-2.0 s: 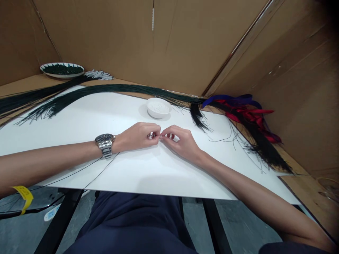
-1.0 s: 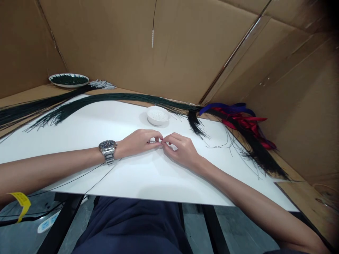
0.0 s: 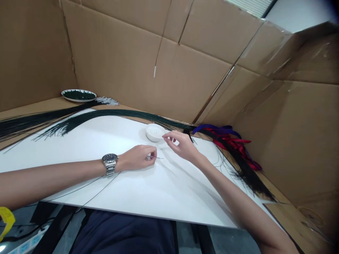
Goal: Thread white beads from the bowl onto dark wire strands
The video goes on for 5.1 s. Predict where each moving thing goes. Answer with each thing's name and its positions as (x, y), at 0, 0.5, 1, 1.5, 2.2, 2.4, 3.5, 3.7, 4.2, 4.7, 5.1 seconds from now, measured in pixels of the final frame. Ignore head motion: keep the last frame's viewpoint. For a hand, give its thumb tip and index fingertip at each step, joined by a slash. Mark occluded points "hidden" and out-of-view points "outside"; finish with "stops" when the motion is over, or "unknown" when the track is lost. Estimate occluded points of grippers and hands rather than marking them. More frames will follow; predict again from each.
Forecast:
small white bead: hidden hidden (160, 144) (162, 157) stops
right hand: (166, 139)/(162, 139) (154, 132)/(152, 135) (163, 147)/(159, 147) (166, 157)/(164, 155) stops

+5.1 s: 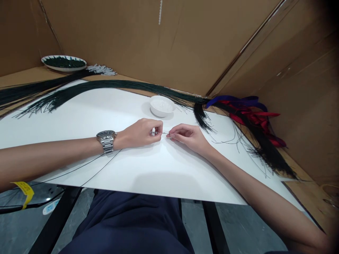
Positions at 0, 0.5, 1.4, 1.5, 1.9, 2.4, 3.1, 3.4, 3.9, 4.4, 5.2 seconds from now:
right hand: (171, 135)/(171, 134) (169, 135)/(167, 134) (169, 136)/(165, 136) (169, 135)/(164, 134) (168, 136)/(165, 136) (169, 137)/(165, 138) (168, 136)/(166, 138) (170, 137)/(166, 141) (171, 138)/(166, 142) (169, 138)/(166, 141) (166, 106)/(162, 106)

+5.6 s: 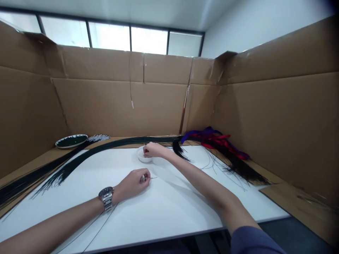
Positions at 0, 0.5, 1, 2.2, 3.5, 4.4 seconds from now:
small white bead: hidden (157, 170) (156, 174) (155, 175) (156, 176) (152, 177)
right hand: (145, 156)/(147, 156) (158, 171)/(157, 173) (157, 173)/(155, 173) (157, 176)/(156, 175) (157, 176)/(156, 175) (153, 177)/(151, 177)

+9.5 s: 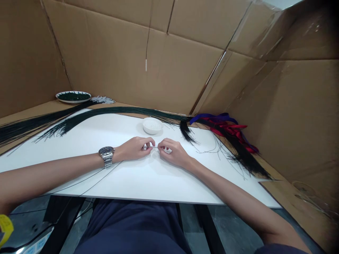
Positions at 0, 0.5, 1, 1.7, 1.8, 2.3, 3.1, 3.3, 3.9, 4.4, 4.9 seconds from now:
small white bead: hidden hidden hidden hidden hidden (152, 128) (155, 146) (155, 146) (156, 144) (160, 145) (160, 145)
right hand: (161, 148)/(159, 151) (159, 150)/(156, 152) (158, 128)/(155, 130) (154, 128)/(152, 130) (155, 127)/(151, 130) (156, 126)/(153, 131) (157, 144)/(155, 147) (155, 149)/(153, 152) (158, 144)/(156, 144) (160, 143)/(160, 143) (161, 146)/(160, 145)

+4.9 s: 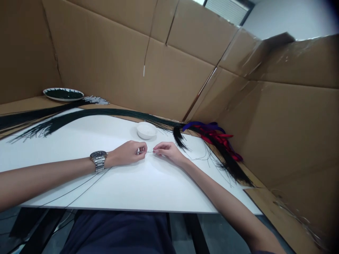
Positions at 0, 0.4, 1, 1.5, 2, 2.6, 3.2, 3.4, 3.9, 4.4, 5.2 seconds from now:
right hand: (155, 152)/(154, 150) (155, 152)/(154, 151) (154, 153)/(154, 152) (154, 152)/(153, 152) (152, 152)/(150, 152) (150, 153)/(149, 153) (149, 153)/(147, 150) (150, 153)/(149, 153) (150, 154)/(149, 155) (149, 153)/(149, 155) (152, 157)/(148, 159)

